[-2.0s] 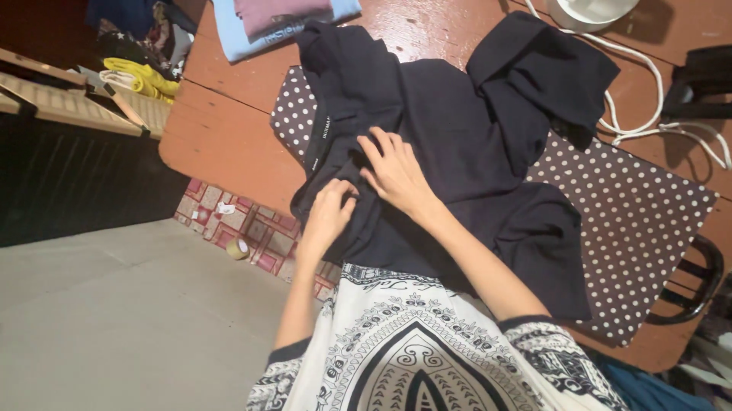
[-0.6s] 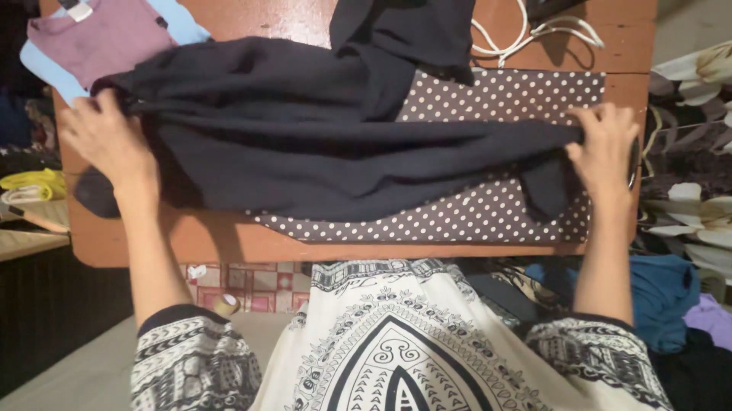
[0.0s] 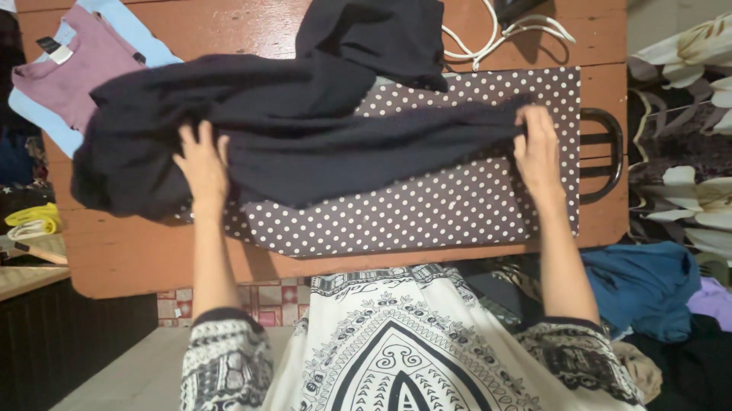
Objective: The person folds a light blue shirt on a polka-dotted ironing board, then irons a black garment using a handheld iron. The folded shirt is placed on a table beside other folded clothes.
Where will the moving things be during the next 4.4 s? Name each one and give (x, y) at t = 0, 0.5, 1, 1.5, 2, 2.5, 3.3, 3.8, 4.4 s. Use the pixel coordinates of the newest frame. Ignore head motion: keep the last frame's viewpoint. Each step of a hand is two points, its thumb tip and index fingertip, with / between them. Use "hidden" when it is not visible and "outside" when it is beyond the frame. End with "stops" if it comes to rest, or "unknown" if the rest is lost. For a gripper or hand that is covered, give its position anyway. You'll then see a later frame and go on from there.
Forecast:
black trousers: (286, 131) (268, 143) (276, 154) (289, 144) (296, 141) (296, 146) (294, 163) (300, 171) (270, 172)
left hand: (225, 136)/(206, 122) (184, 212)/(177, 196) (276, 203)/(267, 179) (255, 184)/(244, 166) (293, 210)/(288, 182) (278, 191)/(269, 175) (320, 237)/(331, 217) (161, 185)/(149, 182) (34, 152)/outside
right hand: (523, 135)/(522, 119) (522, 193)/(530, 182) (503, 127)/(516, 115) (585, 182)/(584, 167) (541, 170)/(555, 171) (579, 142)/(583, 122) (583, 207)/(589, 197) (359, 204)/(354, 173) (336, 191)/(331, 162)

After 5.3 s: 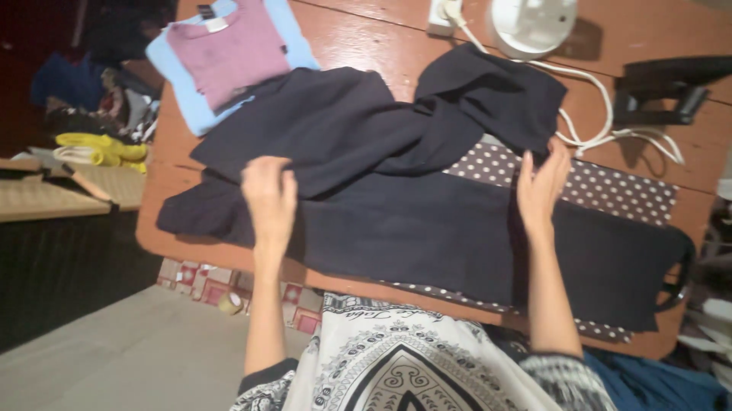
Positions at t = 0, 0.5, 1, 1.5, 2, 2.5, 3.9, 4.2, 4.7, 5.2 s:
black trousers: (377, 194) (415, 192) (447, 208) (459, 214) (468, 223) (452, 220) (478, 210) (473, 215) (475, 213) (406, 206)
left hand: (288, 177)/(285, 164) (295, 151)/(298, 143) (377, 188)/(383, 156) (400, 157)/(402, 152) (366, 128)/(358, 120) (367, 167)/(364, 147) (432, 254)/(445, 247) (427, 266)/(437, 259) (461, 249)/(468, 240) (232, 156)/(232, 158)
right hand: (528, 158)/(552, 141) (662, 144)/(673, 136) (650, 246)/(672, 241) (705, 232)/(706, 226) (719, 226)/(729, 214) (630, 226)/(636, 205) (634, 273)/(625, 293) (647, 310)/(662, 316) (515, 257)/(526, 237) (357, 233)/(362, 207)

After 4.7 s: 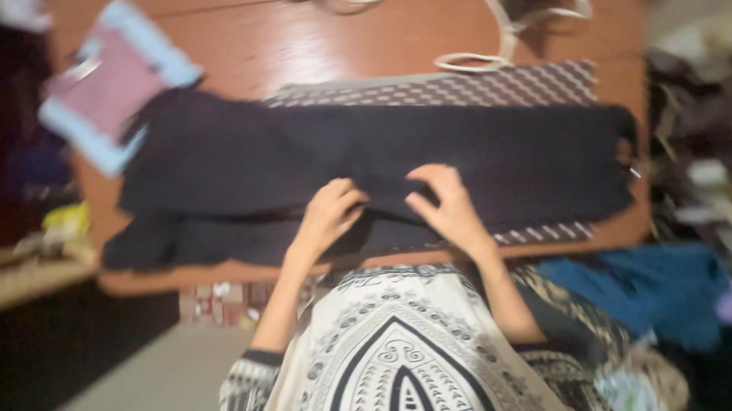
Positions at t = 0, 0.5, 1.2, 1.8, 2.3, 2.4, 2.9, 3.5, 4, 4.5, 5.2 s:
black trousers: (360, 171) (305, 186) (263, 184) (280, 185) (296, 181) (279, 179) (266, 180) (264, 187) (253, 193) (235, 198) (226, 190)
left hand: (361, 210)/(362, 199) (127, 192)/(131, 193) (23, 208)/(28, 198) (46, 245)/(56, 237) (121, 211)/(116, 220) (92, 228)/(85, 228) (126, 253)/(143, 254) (137, 264)/(139, 260) (214, 273)/(212, 255) (222, 287)/(222, 276) (121, 293)/(128, 274)
right hand: (413, 201)/(415, 178) (267, 226)/(263, 200) (255, 223)/(251, 216) (275, 245)/(271, 239) (288, 247)/(285, 240) (285, 252)/(288, 245) (131, 187)/(93, 157) (162, 182)/(180, 166) (161, 186)/(127, 158) (115, 106)/(94, 102) outside

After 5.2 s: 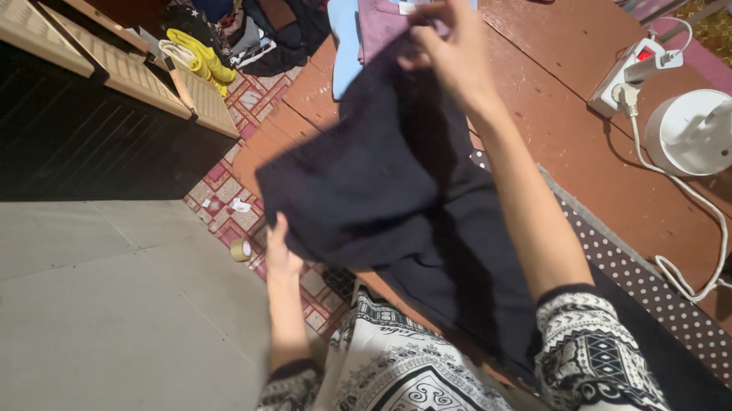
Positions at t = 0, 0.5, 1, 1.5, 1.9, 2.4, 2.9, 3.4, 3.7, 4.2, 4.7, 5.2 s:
black trousers: (475, 245) (474, 249) (467, 258) (464, 229) (500, 263) (515, 280) (537, 303) (611, 352) (623, 360) (650, 363) (617, 371) (609, 374)
left hand: (281, 217)/(287, 197) (277, 183)/(280, 176) (319, 189)/(313, 194) (307, 128)/(273, 114) (479, 285)/(476, 255) (549, 348)/(566, 317) (567, 356)/(584, 330) outside outside outside outside outside
right hand: (420, 35)/(417, 13) (489, 188)/(497, 164) (587, 367)/(617, 359) (570, 336)/(608, 334) (595, 386)/(638, 391) outside outside outside outside outside outside outside

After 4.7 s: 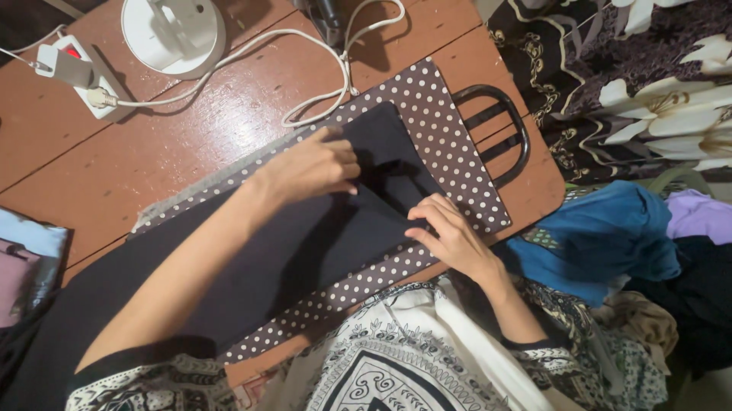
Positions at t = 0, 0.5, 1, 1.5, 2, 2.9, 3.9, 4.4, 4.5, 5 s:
black trousers: (217, 280) (218, 287) (192, 277) (179, 275) (216, 258) (168, 287) (174, 279) (188, 266) stops
black corded iron: (323, 18) (323, 18) (323, 18) (323, 18) (323, 18) (323, 18) (323, 18) (323, 18) outside (304, 85)
left hand: (354, 195)/(344, 178) (361, 194)/(336, 162) (383, 139)/(396, 111) (352, 261)/(313, 217) (142, 335)/(118, 337) (232, 255)/(192, 243) (196, 221)/(159, 220) (260, 215)/(223, 204) (257, 214)/(220, 204) (247, 212)/(218, 201)
right hand: (410, 231)/(416, 217) (405, 240)/(416, 230) (409, 205)/(424, 200) (374, 190)/(375, 170) (305, 238)/(299, 222) (375, 192)/(379, 162) (349, 168)/(338, 136) (345, 63)/(363, 20) (320, 41)/(332, 13) (336, 123)/(331, 100)

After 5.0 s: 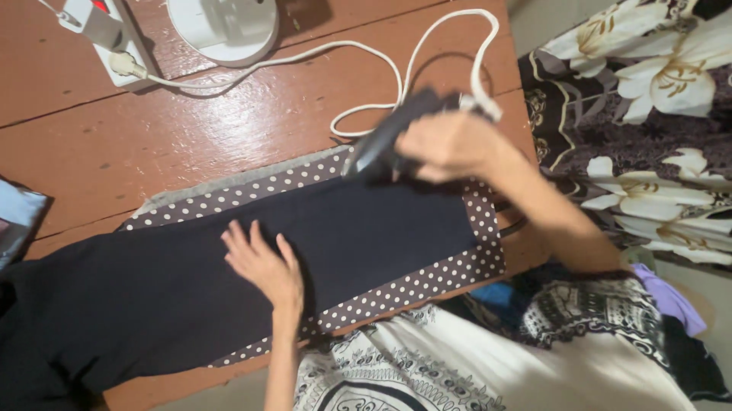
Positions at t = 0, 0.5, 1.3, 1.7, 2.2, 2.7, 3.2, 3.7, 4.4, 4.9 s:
black corded iron: (406, 137) (418, 184) (468, 162) (406, 197) (407, 174) (393, 177) (399, 226) (430, 219) (489, 218) (441, 253)
left hand: (282, 236)/(254, 220) (314, 227)/(294, 201) (316, 230)/(290, 205) (423, 292)/(436, 254) (427, 297)/(439, 254) (428, 300)/(438, 255) (306, 230)/(304, 217) (316, 231)/(291, 208) (318, 231)/(294, 208) (314, 240)/(302, 223)
right hand: (409, 168)/(411, 146) (396, 192)/(413, 174) (445, 153)/(469, 135) (399, 225)/(400, 199) (390, 200)/(405, 176) (372, 200)/(384, 172) (374, 248)/(378, 222) (391, 213)/(415, 193) (462, 205)/(493, 198) (420, 286)/(421, 260)

